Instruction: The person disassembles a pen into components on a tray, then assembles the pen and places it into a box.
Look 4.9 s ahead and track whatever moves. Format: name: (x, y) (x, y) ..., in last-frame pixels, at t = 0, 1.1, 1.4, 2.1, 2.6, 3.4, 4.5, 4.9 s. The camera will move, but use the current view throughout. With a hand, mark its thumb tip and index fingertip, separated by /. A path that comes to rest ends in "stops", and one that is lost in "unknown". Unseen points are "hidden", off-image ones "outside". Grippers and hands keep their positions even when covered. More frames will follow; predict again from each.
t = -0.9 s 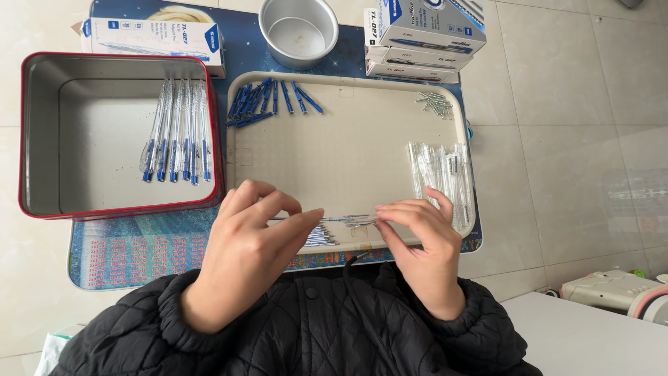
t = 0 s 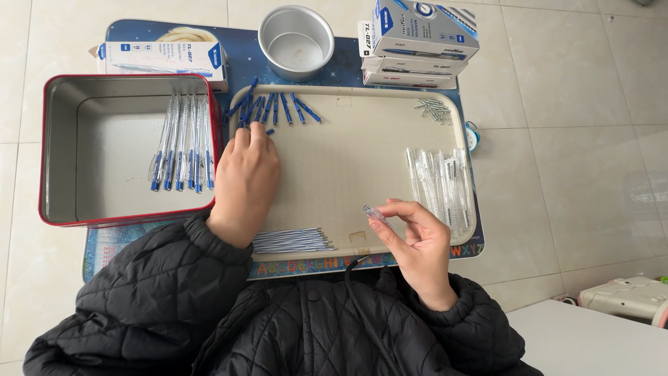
clear pen barrel: (378, 216) (368, 222) (366, 222) (357, 229) (364, 223) (136, 123) (134, 139) (134, 139)
blue pen plunger: hidden (311, 196) (320, 218) (328, 226) (345, 216) (121, 152) (126, 172) (126, 172)
blue pen plunger: (263, 134) (294, 187) stops
left hand: (257, 157)/(259, 145) (292, 207)/(300, 201) (294, 221)/(306, 218) (325, 238)/(320, 200) (327, 235)/(332, 213) (110, 169)/(108, 177) (283, 226)/(276, 229) (277, 218)/(269, 221)
right hand: (371, 223)/(379, 212) (355, 228)/(360, 216) (355, 228)/(357, 217) (348, 236)/(350, 223) (359, 229)/(363, 218) (375, 222)/(399, 180) (388, 217)/(397, 191) (453, 164)/(452, 160)

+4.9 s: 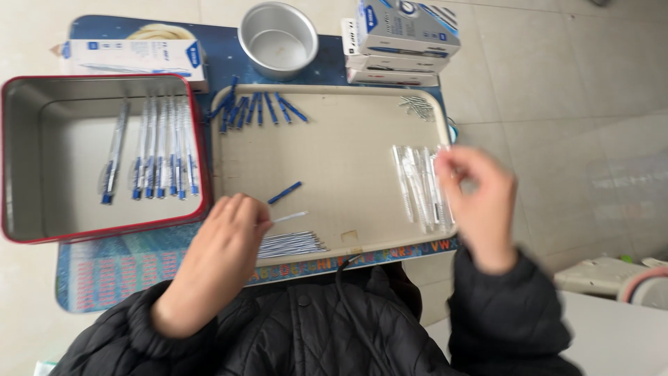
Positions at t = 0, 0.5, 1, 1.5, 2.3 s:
thin ink refill: (271, 221) (266, 216) (267, 222) (313, 236) (332, 236)
small metal spring: hidden (431, 114) (455, 119) (379, 206) (357, 214)
left hand: (269, 224)/(261, 228) (258, 221)/(249, 228) (260, 226)/(251, 234) (303, 244)/(312, 240) (319, 256)/(318, 256)
right hand: (441, 162)/(440, 158) (433, 119)/(432, 120) (442, 123)/(441, 131) (380, 212)/(362, 208) (353, 221)/(354, 216)

